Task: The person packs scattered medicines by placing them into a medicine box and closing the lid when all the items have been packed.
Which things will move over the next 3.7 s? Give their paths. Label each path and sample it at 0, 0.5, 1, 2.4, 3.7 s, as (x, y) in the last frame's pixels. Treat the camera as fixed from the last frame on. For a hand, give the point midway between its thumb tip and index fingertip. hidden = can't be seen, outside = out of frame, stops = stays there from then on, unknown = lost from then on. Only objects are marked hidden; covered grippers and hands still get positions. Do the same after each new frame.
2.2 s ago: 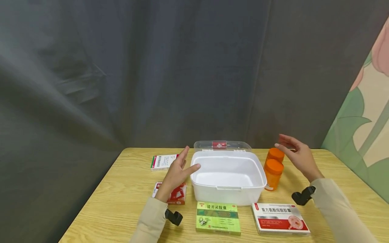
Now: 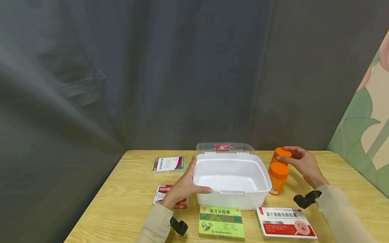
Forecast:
small orange pill bottle: (280, 157) (289, 154) (291, 149) (271, 146) (232, 161)
right hand: (286, 153) (296, 146) (300, 140) (281, 138) (238, 152)

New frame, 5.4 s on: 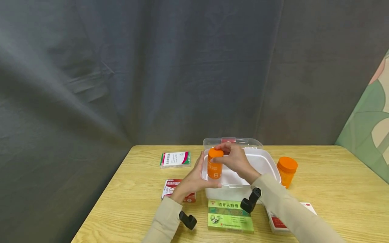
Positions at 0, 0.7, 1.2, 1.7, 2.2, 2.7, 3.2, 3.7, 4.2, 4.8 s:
right hand: (218, 155) (215, 159) (216, 160) (215, 161) (218, 158) (232, 153) (241, 153) (251, 151) (262, 150) (275, 149)

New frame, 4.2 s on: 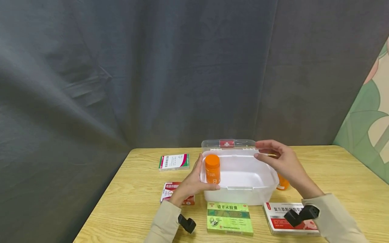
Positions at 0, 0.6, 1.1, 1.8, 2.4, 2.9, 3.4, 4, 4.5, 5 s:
large orange pill bottle: (283, 181) (283, 181) (283, 181) (283, 181) (283, 181) (282, 172) (281, 171) (284, 172) (285, 172) (287, 170)
right hand: (260, 151) (272, 150) (283, 151) (291, 155) (291, 160) (288, 162) (288, 163) (288, 163) (289, 163) (292, 161)

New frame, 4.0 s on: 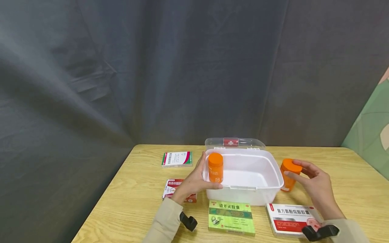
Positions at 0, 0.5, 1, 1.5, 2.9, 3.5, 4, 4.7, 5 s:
large orange pill bottle: (290, 175) (291, 175) (293, 173) (296, 171) (299, 165) (299, 160) (296, 159) (292, 158) (285, 158)
right hand: (293, 165) (295, 165) (298, 163) (302, 161) (308, 154) (309, 150) (306, 149) (301, 147) (294, 146)

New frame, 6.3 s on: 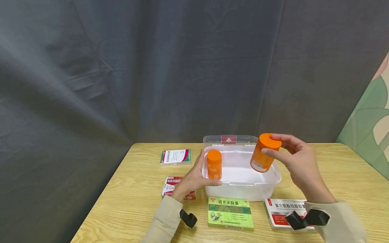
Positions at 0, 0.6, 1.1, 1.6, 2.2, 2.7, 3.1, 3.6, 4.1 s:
large orange pill bottle: (265, 153) (251, 157) (244, 161) (236, 164) (230, 165) (224, 167) (220, 169) (219, 170) (217, 172)
right hand: (272, 142) (256, 147) (249, 152) (240, 156) (234, 158) (226, 161) (223, 164) (220, 167) (219, 171)

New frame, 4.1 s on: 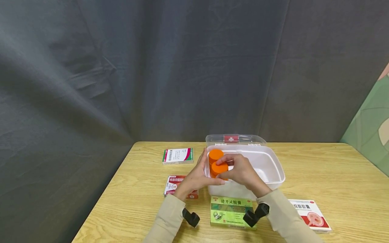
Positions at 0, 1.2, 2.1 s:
right hand: (222, 171) (221, 170) (233, 164)

